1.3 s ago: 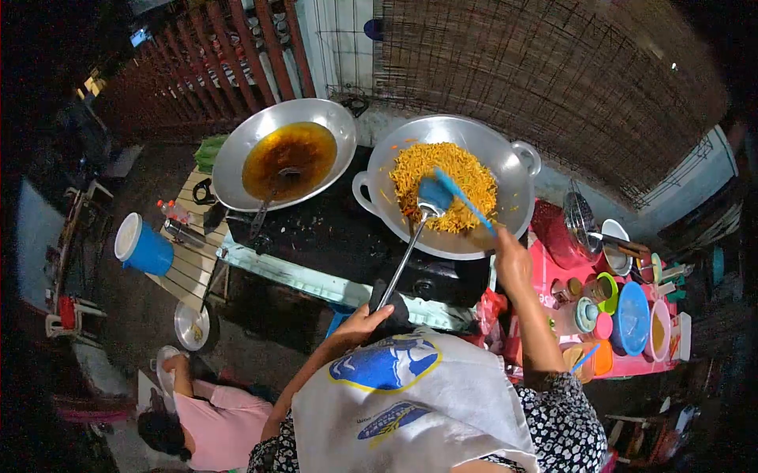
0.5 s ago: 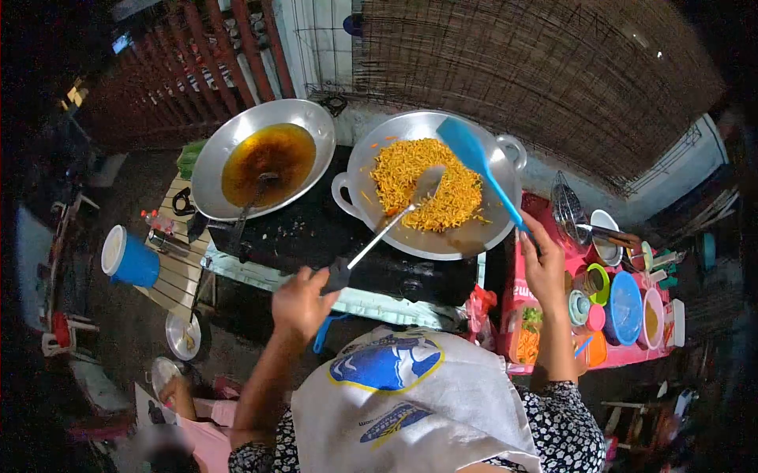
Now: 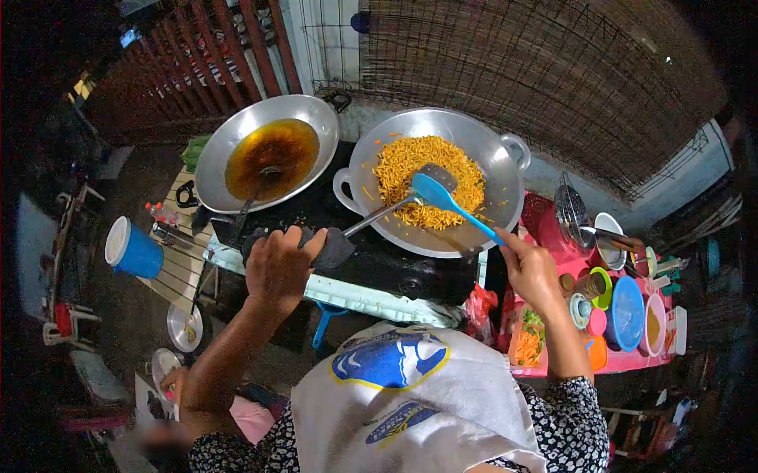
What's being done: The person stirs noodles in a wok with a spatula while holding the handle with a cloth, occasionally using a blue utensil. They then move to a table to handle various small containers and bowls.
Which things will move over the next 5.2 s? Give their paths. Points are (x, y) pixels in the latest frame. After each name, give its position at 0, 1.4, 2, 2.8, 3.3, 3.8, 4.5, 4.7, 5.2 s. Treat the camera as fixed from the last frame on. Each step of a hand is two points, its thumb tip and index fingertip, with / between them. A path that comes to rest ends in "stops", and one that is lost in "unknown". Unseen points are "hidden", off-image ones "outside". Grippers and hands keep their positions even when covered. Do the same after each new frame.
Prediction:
long metal spatula: (391, 208) (380, 199) (379, 213) (379, 210) (367, 200) (198, 192) (262, 215) (310, 225) (437, 242)
blue silicone spatula: (457, 209) (457, 205) (447, 206) (490, 217) (503, 194) (353, 236) (303, 227) stops
dark grey cloth: (322, 247) (320, 238) (321, 249) (318, 254) (303, 252) (196, 284) (234, 309) (276, 309) (272, 300)
left hand: (305, 260)/(320, 235) (299, 247)/(313, 223) (301, 267)/(314, 236) (300, 274)/(308, 244) (296, 268)/(293, 241) (206, 295)/(206, 282) (232, 301)/(238, 296) (274, 303)/(282, 300) (257, 304)/(273, 297)
right hand: (506, 251)/(502, 231) (504, 255)/(500, 235) (495, 252)/(485, 232) (510, 265)/(507, 257) (522, 251)/(520, 243) (367, 277)/(369, 268) (281, 262)/(286, 249) (281, 252)/(279, 242) (472, 258)/(469, 251)

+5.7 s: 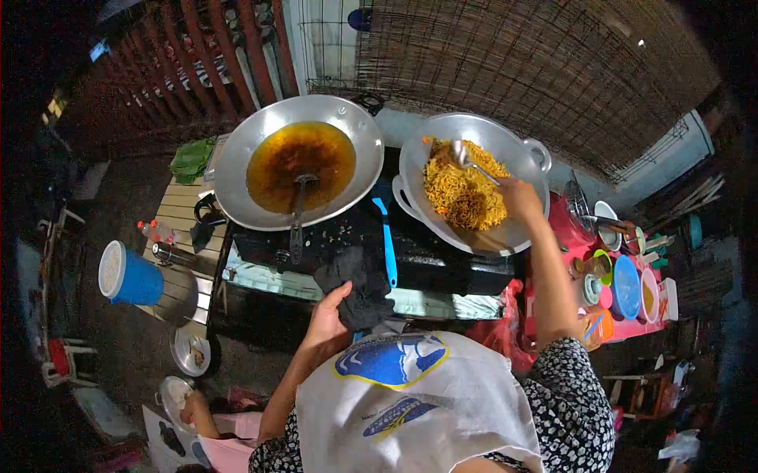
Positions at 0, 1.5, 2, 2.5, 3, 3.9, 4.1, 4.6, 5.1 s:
long metal spatula: (486, 175) (561, 173) (549, 168) (547, 174) (522, 187) (549, 215) stops
dark grey cloth: (358, 287) (398, 208) (397, 208) (394, 209) (336, 210) hidden hidden (323, 294) (386, 248)
left hand: (348, 284)/(364, 275) (399, 197)/(398, 193) (403, 195)/(393, 191) (400, 193)/(388, 194) (303, 222)/(319, 194) unknown
right hand: (498, 190)/(497, 183) (564, 182)/(550, 168) (564, 178)/(549, 158) (566, 186)/(551, 168) (553, 191)/(543, 179) (531, 169)/(527, 155) (473, 142)/(449, 127) (471, 240)/(390, 206) (408, 274)/(403, 269)

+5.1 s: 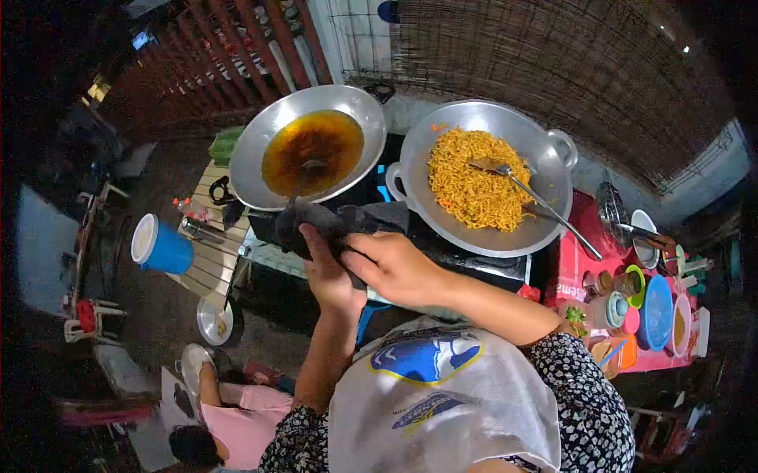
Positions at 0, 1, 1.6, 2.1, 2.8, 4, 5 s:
long metal spatula: (535, 197) (568, 148) (545, 146) (540, 124) (542, 113) (528, 165) (528, 187)
dark grey cloth: (338, 229) (394, 207) (397, 199) (395, 197) (395, 199) (401, 203) (402, 200)
left hand: (302, 232)/(325, 207) (379, 188)/(392, 190) (396, 182)/(395, 182) (389, 183)/(390, 179) (364, 183)/(371, 209) (386, 177)/(390, 184) (388, 176)/(390, 185)
right hand: (351, 257)/(351, 252) (589, 153)/(587, 152) (547, 155)/(552, 154) (552, 130)/(554, 126) (553, 117)/(553, 112) (525, 175)/(524, 171) (530, 196)/(530, 191)

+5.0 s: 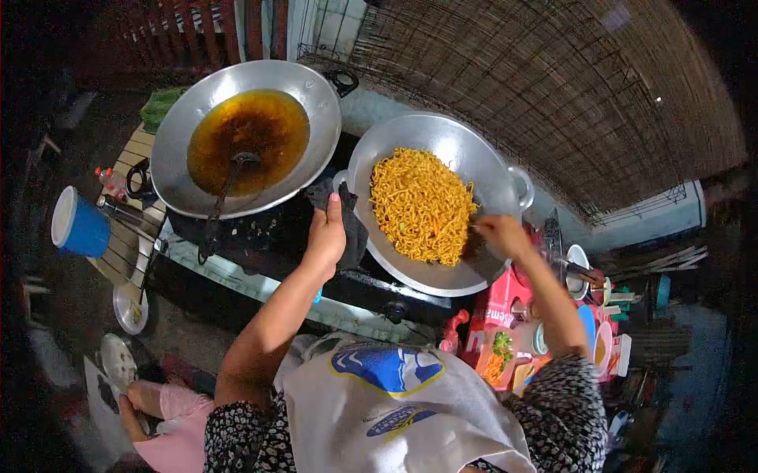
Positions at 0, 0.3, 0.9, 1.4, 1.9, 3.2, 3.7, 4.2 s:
long metal spatula: (486, 227) (495, 225) (515, 193) (541, 204) (492, 222) (492, 233) (509, 195) (443, 240)
yellow fried noodles: (422, 206) (422, 203) (422, 206) (413, 209) (415, 203) (414, 200) (403, 216) (414, 196)
right hand: (481, 230)/(481, 224) (484, 227)/(485, 224) (532, 203)/(530, 195) (553, 207)/(552, 204) (480, 220)/(481, 217) (490, 237)/(490, 229) (535, 206)/(526, 192) (446, 246)/(447, 236)

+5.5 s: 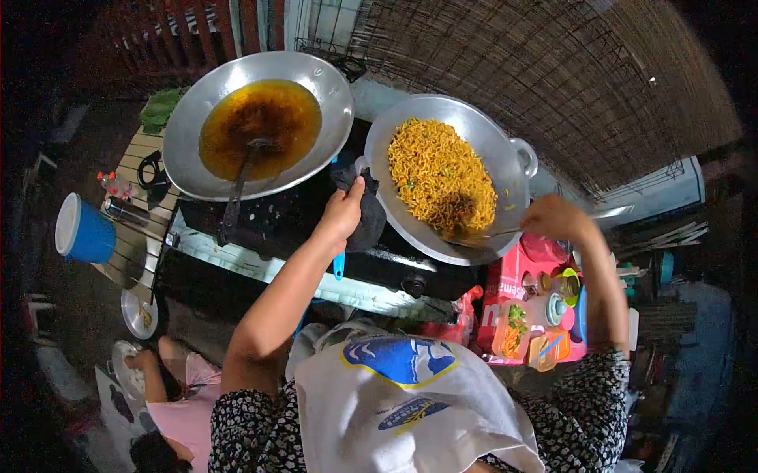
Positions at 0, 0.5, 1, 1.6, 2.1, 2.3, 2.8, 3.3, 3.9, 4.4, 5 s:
long metal spatula: (516, 231) (496, 187) (483, 214) (524, 184) (493, 208) (500, 198) (532, 177) (542, 173) (500, 191) (534, 171) (487, 169)
right hand: (527, 231)/(523, 225) (512, 204)/(508, 195) (483, 221)/(480, 213) (538, 192)/(535, 192) (487, 204)/(487, 201) (498, 200)/(498, 195) (543, 190)/(541, 186) (557, 184)/(554, 181) (495, 190)/(494, 185) (551, 182)/(553, 178) (478, 172)/(478, 169)

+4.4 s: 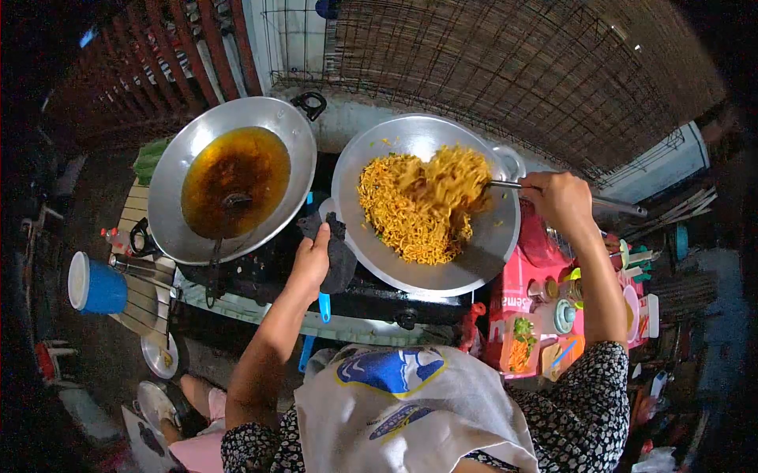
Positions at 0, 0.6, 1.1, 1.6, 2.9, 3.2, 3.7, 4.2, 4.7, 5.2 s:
long metal spatula: (512, 184) (467, 185) (512, 166) (464, 167) (476, 190) (503, 167) (458, 173) (516, 156) (473, 198) (497, 164)
yellow fried noodles: (422, 203) (411, 207) (424, 204) (416, 213) (409, 209) (415, 203) (412, 208) (410, 215) (406, 207) (410, 205)
right hand: (532, 194)/(534, 189) (458, 189)/(459, 186) (528, 170)/(532, 166) (466, 170)/(470, 167) (482, 194)/(478, 187) (525, 172)/(524, 165) (467, 174)/(467, 167) (534, 158)/(539, 155) (475, 202)/(476, 200) (513, 169)/(514, 161)

